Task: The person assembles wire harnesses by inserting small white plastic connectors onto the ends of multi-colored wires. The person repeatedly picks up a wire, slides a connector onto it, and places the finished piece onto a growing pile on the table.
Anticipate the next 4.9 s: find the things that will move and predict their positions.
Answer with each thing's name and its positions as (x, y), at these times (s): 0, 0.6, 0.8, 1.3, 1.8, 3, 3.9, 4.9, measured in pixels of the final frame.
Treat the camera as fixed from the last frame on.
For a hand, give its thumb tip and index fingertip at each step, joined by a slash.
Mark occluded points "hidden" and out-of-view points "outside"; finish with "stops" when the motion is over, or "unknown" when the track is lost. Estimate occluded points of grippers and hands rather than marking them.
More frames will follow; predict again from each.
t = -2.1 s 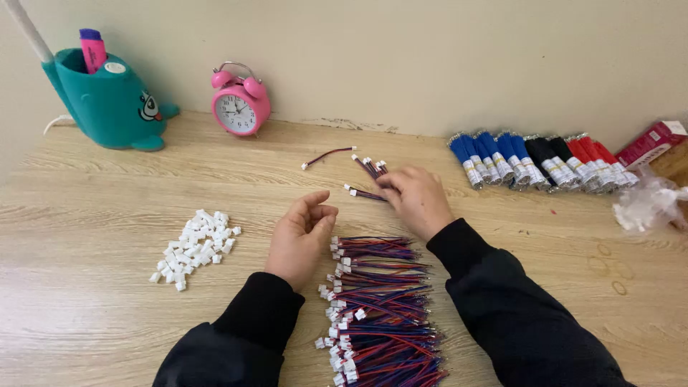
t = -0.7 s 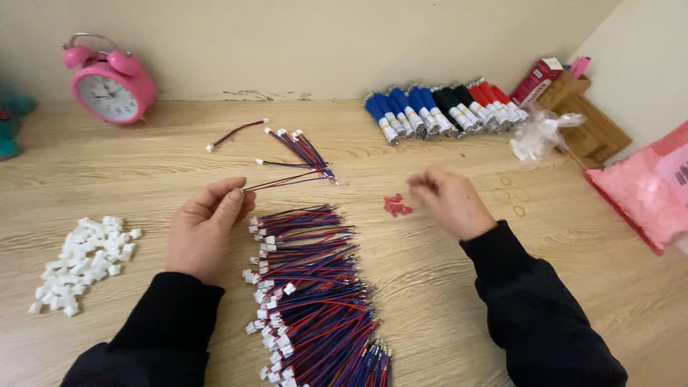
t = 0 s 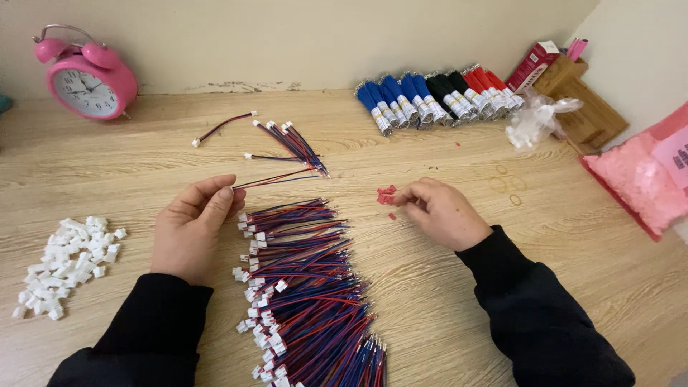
three-color wire with white connector: (274, 178) (272, 178) (275, 176) (248, 188) (237, 189) (256, 192) (260, 194) (278, 202)
three-color wire with white connector: (279, 158) (279, 158) (279, 158) (279, 158) (279, 158) (279, 158) (279, 158) (264, 162)
small red plastic clip: hidden (386, 210) (377, 200) (243, 186) (241, 189) (230, 193) (234, 195) hidden
left hand: (227, 191)/(231, 177) (229, 190)/(233, 176) (232, 190)/(232, 177) (232, 192)/(235, 181) (228, 186)/(230, 180) (223, 189)/(216, 172) (227, 193)/(216, 168) (233, 193)/(211, 167)
right hand: (404, 207)/(395, 203) (388, 217)/(390, 212) (383, 194)/(379, 192) (242, 196)/(235, 179) (243, 200)/(237, 181) (230, 199)/(228, 180) (237, 200)/(226, 193) (264, 162)/(268, 157)

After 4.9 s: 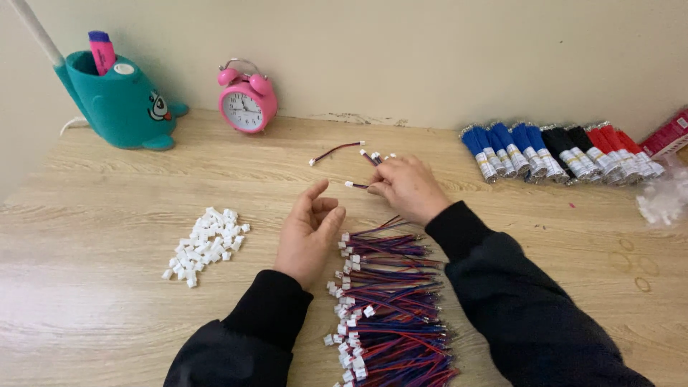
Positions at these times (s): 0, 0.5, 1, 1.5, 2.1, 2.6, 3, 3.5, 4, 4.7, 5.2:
three-color wire with white connector: (367, 187) (368, 200) (381, 208) (379, 207) (373, 204) (348, 205) (363, 211) (368, 214) (371, 221) (363, 219) (360, 224)
small red plastic clip: hidden hidden hidden hidden (457, 240) (353, 202) (343, 208) (344, 209) (343, 214) hidden hidden
left hand: (341, 211)/(326, 184) (321, 203)/(326, 196) (327, 202)/(329, 195) (328, 201)/(330, 196) (331, 203)/(332, 196) (333, 202)/(329, 190) (332, 205)/(329, 191) (335, 207)/(328, 190) (335, 212)/(329, 191) (338, 209)/(331, 187) (349, 217)/(344, 195)
right hand: (370, 188)/(374, 184) (412, 196)/(407, 191) (483, 253)/(476, 247) (470, 265)/(469, 258) (462, 244)/(457, 239) (352, 213)/(348, 195) (340, 215)/(339, 207) (346, 216)/(344, 202) (347, 220)/(344, 213) (355, 222)/(344, 212) (359, 230)/(351, 220)

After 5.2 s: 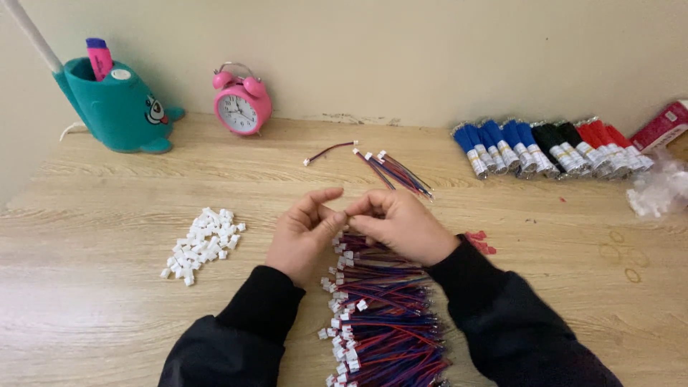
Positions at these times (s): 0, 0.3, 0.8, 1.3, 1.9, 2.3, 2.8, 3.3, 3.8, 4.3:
three-color wire with white connector: (375, 170) (375, 167) (362, 179) (367, 199) stops
left hand: (343, 214)/(338, 193) (348, 219)/(354, 213) (329, 200)/(318, 183) (333, 207)/(333, 196) stops
right hand: (353, 227)/(345, 217) (378, 171)/(380, 167) (377, 181)/(382, 180) (473, 216)/(472, 212) (459, 229)/(461, 227) (460, 230)/(464, 227) (474, 216)/(477, 220) (463, 236)/(463, 233) (465, 240)/(466, 234) (459, 242)/(463, 238)

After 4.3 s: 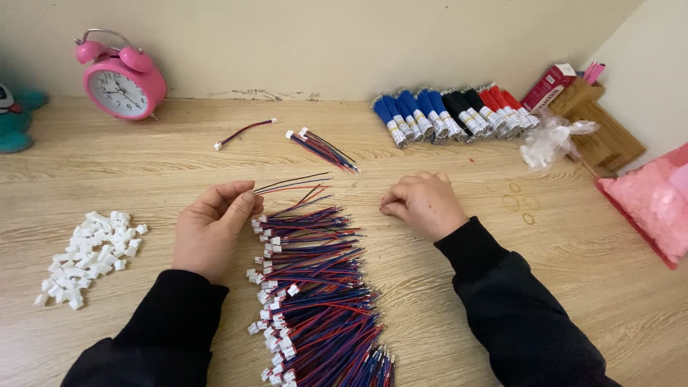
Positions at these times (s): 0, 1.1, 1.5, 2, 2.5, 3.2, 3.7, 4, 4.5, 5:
three-color wire with white connector: (291, 183) (267, 187) (263, 189) (274, 189) (278, 197) (282, 200) (279, 199) (280, 200) (279, 201) hidden
small red plastic clip: (382, 209) (271, 189) (263, 189) (267, 188) (255, 198) (262, 203) hidden hidden hidden hidden
left hand: (251, 193)/(253, 182) (252, 193)/(251, 183) (252, 192)/(252, 183) (253, 194)/(245, 178) (254, 198)/(244, 174) (260, 203)/(246, 174) (264, 205)/(252, 171) (267, 204)/(261, 175) (264, 203)/(253, 172) (265, 210)/(272, 203)
right hand: (384, 211)/(387, 206) (272, 184)/(268, 180) (263, 191)/(261, 183) (268, 191)/(262, 182) (255, 202)/(248, 193) (258, 207)/(254, 194) (266, 208)/(261, 199) (266, 205)/(262, 200) (272, 207)/(263, 199) (307, 146)/(310, 139)

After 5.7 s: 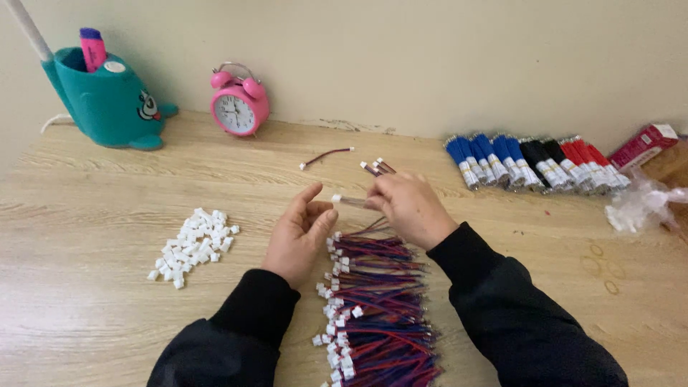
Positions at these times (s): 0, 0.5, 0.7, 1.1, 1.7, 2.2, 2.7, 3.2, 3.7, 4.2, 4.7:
three-color wire with white connector: (363, 203) (358, 205) (356, 203) (359, 202) (357, 204) (333, 208) (348, 210) (353, 215) (354, 216) (353, 220) (350, 225)
small red plastic clip: hidden hidden hidden (472, 243) (469, 225) (334, 210) (334, 210) (332, 212) hidden hidden hidden
left hand: (334, 212)/(322, 187) (319, 205)/(322, 197) (318, 207)/(321, 197) (323, 207)/(324, 197) (324, 211)/(321, 202) (319, 205)/(319, 198) (323, 209)/(320, 198) (325, 210)/(319, 195) (327, 214)/(320, 194) (332, 217)/(323, 189) (341, 222)/(336, 198)
right hand: (368, 200)/(373, 199) (490, 236)/(487, 230) (477, 240)/(475, 236) (479, 243)/(480, 243) (475, 223)/(477, 217) (336, 222)/(331, 204) (333, 214)/(330, 204) (333, 217)/(328, 206) (339, 221)/(331, 212) (341, 221)/(336, 214) (348, 232)/(341, 219)

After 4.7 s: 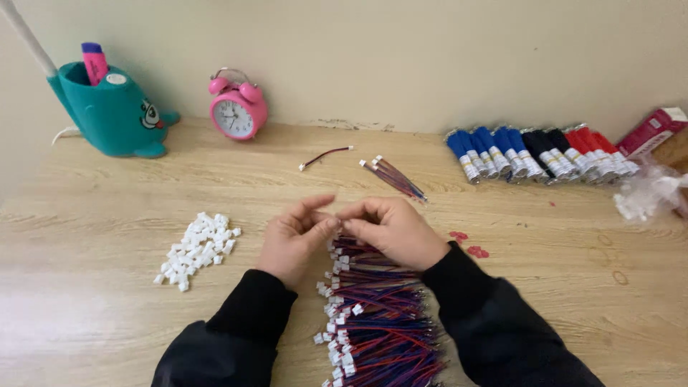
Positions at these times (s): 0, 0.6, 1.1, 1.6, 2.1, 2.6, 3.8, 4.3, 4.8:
three-color wire with white connector: (346, 224) (364, 223) hidden hidden hidden hidden hidden hidden hidden
three-color wire with white connector: (387, 180) (377, 174) (355, 211) (351, 202) (337, 183) (350, 203) (355, 203) stops
three-color wire with white connector: hidden (387, 168) (363, 209) (380, 191) (388, 189) stops
three-color wire with white connector: hidden hidden hidden (460, 208) (442, 204) stops
small red plastic clip: hidden hidden hidden hidden hidden hidden hidden (453, 222) (425, 216)
left hand: (338, 221)/(333, 197) (337, 219)/(339, 208) (334, 212)/(334, 201) (308, 203)/(312, 198) (293, 196)/(296, 192) (307, 202)/(312, 194) (316, 209)/(318, 196) stops
right hand: (345, 230)/(337, 218) (378, 177)/(385, 175) (361, 214)/(372, 210) (388, 188)/(384, 187) (382, 213)/(365, 217) (493, 241)/(486, 233) (439, 213)/(444, 212) (453, 229)/(452, 224) (452, 214)/(458, 213)

